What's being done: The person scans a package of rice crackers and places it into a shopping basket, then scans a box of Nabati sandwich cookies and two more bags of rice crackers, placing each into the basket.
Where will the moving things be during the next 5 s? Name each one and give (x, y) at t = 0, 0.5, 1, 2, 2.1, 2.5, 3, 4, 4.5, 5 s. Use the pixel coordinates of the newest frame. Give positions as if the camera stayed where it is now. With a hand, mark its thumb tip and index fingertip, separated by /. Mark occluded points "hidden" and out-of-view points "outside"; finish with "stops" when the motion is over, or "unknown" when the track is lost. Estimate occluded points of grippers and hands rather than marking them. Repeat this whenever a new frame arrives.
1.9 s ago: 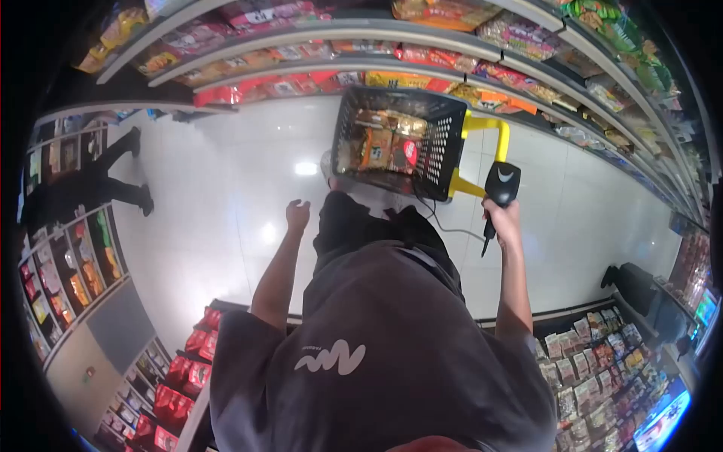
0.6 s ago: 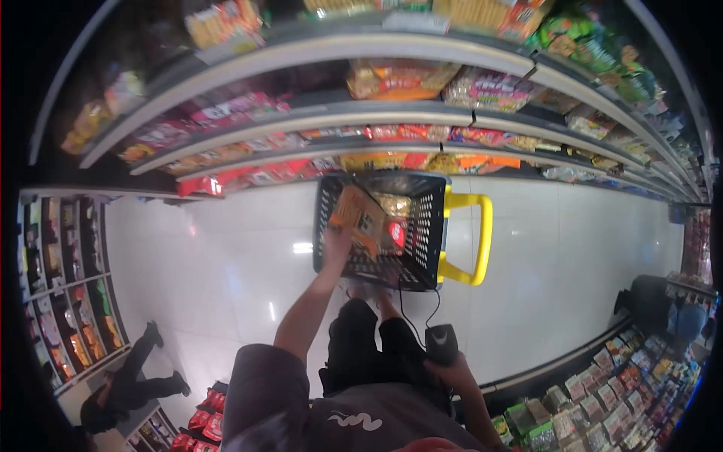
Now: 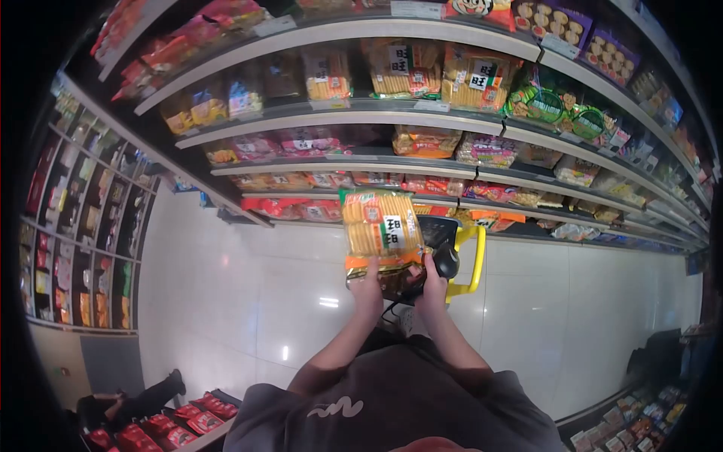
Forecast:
black handheld barcode scanner: (445, 262) (503, 212) (483, 129) (436, 141) (443, 131) (441, 61) (447, 59) (451, 76) (450, 205) (551, 290)
large orange bag of rice crackers: (383, 235) (423, 207) (397, 157) (384, 118) (382, 117) (381, 76) (399, 66) (402, 72) (402, 78) (402, 78)
left hand: (375, 260)/(367, 253) (330, 247)/(344, 208) (369, 173)/(372, 159) (371, 160)/(374, 151) (357, 158)/(361, 142) (359, 81)/(359, 72) (377, 76)/(364, 77) (385, 74)/(363, 67) (348, 239)/(352, 226) (326, 274)/(323, 274)
right hand: (428, 257)/(425, 257) (476, 215)/(483, 203) (451, 145)/(462, 140) (408, 143)/(420, 136) (412, 137)/(425, 128) (418, 74)/(426, 72) (425, 63)/(436, 59) (427, 82)/(433, 81) (436, 206)/(440, 208) (527, 294)/(531, 281)

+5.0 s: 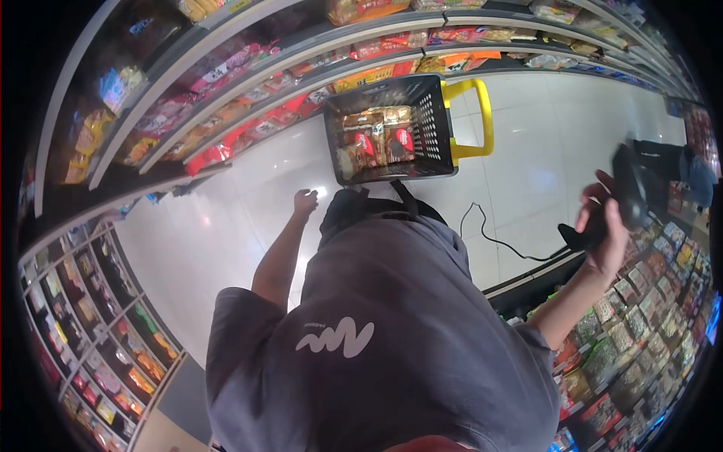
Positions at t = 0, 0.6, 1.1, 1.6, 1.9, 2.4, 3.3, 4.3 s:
black handheld barcode scanner: (626, 192) (469, 221) (464, 240) (445, 145) (372, 139) (254, 102) (147, 24) (554, 261)
pale yellow bag of rice crackers: (348, 159) (348, 159) (354, 153) (347, 159) (301, 159) (205, 102) (146, 43) (157, 46)
left hand: (317, 190)/(312, 191) (353, 172)/(348, 171) (356, 158)/(352, 156) (315, 161)/(322, 153) (237, 152)/(247, 138) (161, 144)/(141, 119) (129, 70)/(109, 72) (283, 194)/(279, 188)
right hand: (606, 198)/(597, 171) (460, 234)/(465, 238) (454, 249)/(460, 253) (432, 161)/(430, 158) (365, 160)/(354, 144) (239, 123)/(243, 115) (141, 51)/(147, 40) (514, 263)/(526, 213)

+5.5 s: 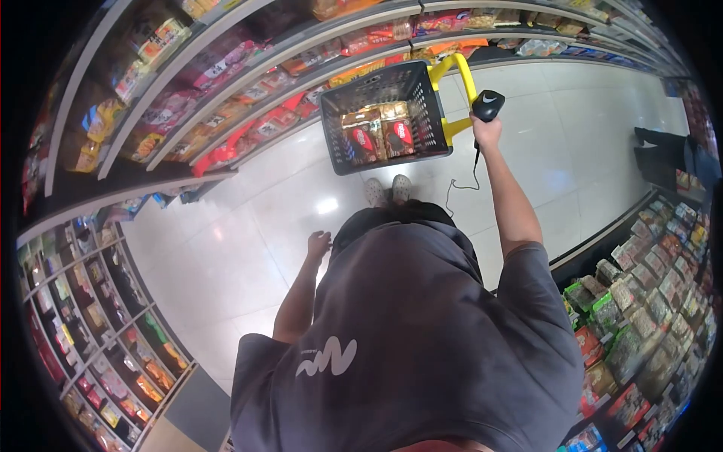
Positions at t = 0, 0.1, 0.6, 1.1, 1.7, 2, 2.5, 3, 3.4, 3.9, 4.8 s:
black shopping basket with yellow handle: (384, 119) (384, 118) (386, 120) (415, 120) (498, 115) (514, 112) (542, 117) (582, 125) (606, 120) (626, 111) (642, 113)
black handheld barcode scanner: (487, 107) (488, 107) (487, 104) (496, 106) (567, 133) (608, 195) (587, 257) (626, 231) (642, 200) (660, 187) (665, 173)
left hand: (330, 232)/(324, 230) (329, 223)/(325, 221) (329, 238)/(330, 242) (396, 214)/(391, 213) (503, 155)/(498, 152) (555, 102)/(540, 97) (562, 101)/(558, 99) (597, 110)/(591, 106) (617, 113)/(612, 110) (635, 111)/(631, 108) (646, 103)/(644, 102)
right hand: (470, 113)/(478, 114) (471, 113)/(478, 113) (471, 113)/(476, 113) (484, 116)/(486, 112) (558, 138)/(558, 140) (600, 195)/(598, 198) (584, 252)/(584, 253) (622, 227)/(622, 229) (638, 199)/(638, 202) (657, 188)/(658, 189) (663, 174)/(664, 176)

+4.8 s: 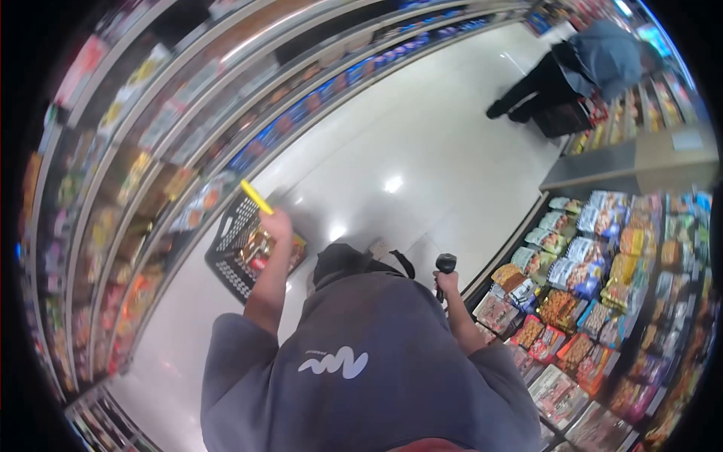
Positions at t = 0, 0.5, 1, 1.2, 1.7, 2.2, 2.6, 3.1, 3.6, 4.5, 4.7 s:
black shopping basket with yellow handle: (255, 249) (290, 216) (305, 171) (305, 165) (307, 147) (326, 122) (333, 100) (327, 107) (332, 108) (368, 103) (381, 92)
black handheld barcode scanner: (445, 264) (466, 255) (487, 172) (488, 151) (459, 109) (364, 78) (342, 72) (353, 79) (350, 78) (373, 67) (386, 59)
left hand: (274, 206)/(270, 206) (302, 166)/(294, 169) (322, 137)/(317, 138) (324, 133)/(319, 135) (355, 117)/(345, 119) (382, 119)/(370, 119) (374, 96)/(362, 97) (380, 100)/(369, 100) (340, 201)/(331, 208) (370, 189)/(366, 196) (390, 187)/(386, 194)
right hand: (434, 272)/(436, 275) (455, 258)/(458, 261) (479, 179)/(482, 182) (480, 159)/(483, 161) (458, 120)/(461, 120) (367, 87)/(366, 85) (351, 78)/(346, 74) (366, 86)/(353, 73) (364, 84)/(356, 72) (386, 78)/(383, 70) (398, 70)/(396, 63)

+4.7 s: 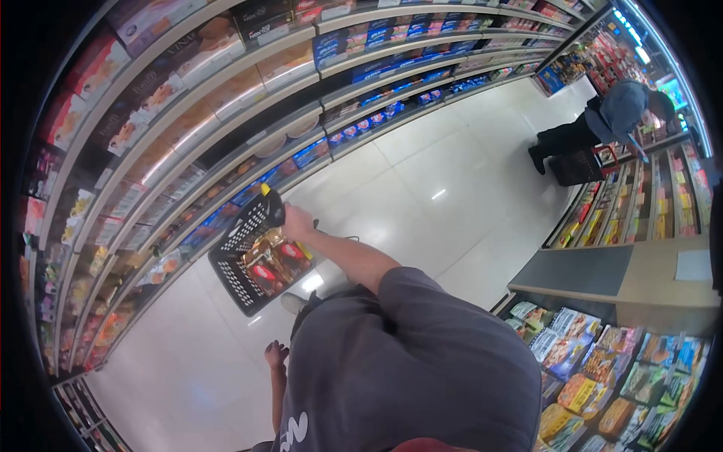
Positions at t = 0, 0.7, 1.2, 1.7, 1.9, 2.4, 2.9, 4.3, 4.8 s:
black shopping basket with yellow handle: (262, 255) (295, 222) (291, 231) (291, 230) (291, 228) (295, 221) (298, 221) (367, 203) (371, 192)
black handheld barcode scanner: (272, 209) (350, 178) (358, 176) (357, 176) (359, 176) (359, 176) (358, 177) (374, 166) (388, 158)
left hand: (277, 339)/(277, 340) (296, 327)/(294, 327) (285, 311)/(282, 313) (296, 330)/(295, 331) (293, 321)/(292, 323) (292, 308)/(290, 310) (287, 308)/(284, 309) (342, 328)/(336, 330) (343, 292)/(337, 293)
right hand: (284, 223)/(286, 212) (359, 191)/(361, 180) (368, 188)/(368, 178) (367, 189)/(367, 180) (367, 188)/(368, 179) (370, 189)/(370, 178) (368, 190)/(369, 179) (385, 180)/(387, 171) (396, 174)/(401, 165)

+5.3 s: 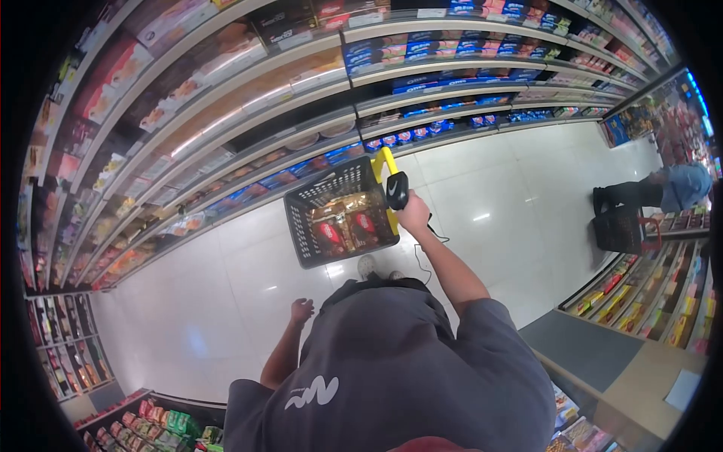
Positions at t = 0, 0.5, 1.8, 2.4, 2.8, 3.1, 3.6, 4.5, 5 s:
black shopping basket with yellow handle: (341, 212) (329, 213) (300, 233) (301, 224) (303, 219) (305, 218) (309, 217) (310, 211) (315, 199)
black handheld barcode scanner: (396, 191) (397, 192) (378, 193) (380, 202) (377, 195) (372, 186) (377, 190) stops
left hand: (312, 299)/(307, 298) (315, 295)/(311, 295) (273, 317)/(273, 317) (260, 318)/(261, 318) (258, 319)/(258, 319) (258, 320)/(258, 320) (262, 313)/(262, 311) (269, 293)/(267, 293) (267, 284)/(264, 283)
right hand: (401, 207)/(406, 198) (402, 209)/(405, 198) (375, 210)/(380, 203) (377, 216)/(384, 210) (380, 211)/(385, 204) (376, 206)/(383, 198) stops

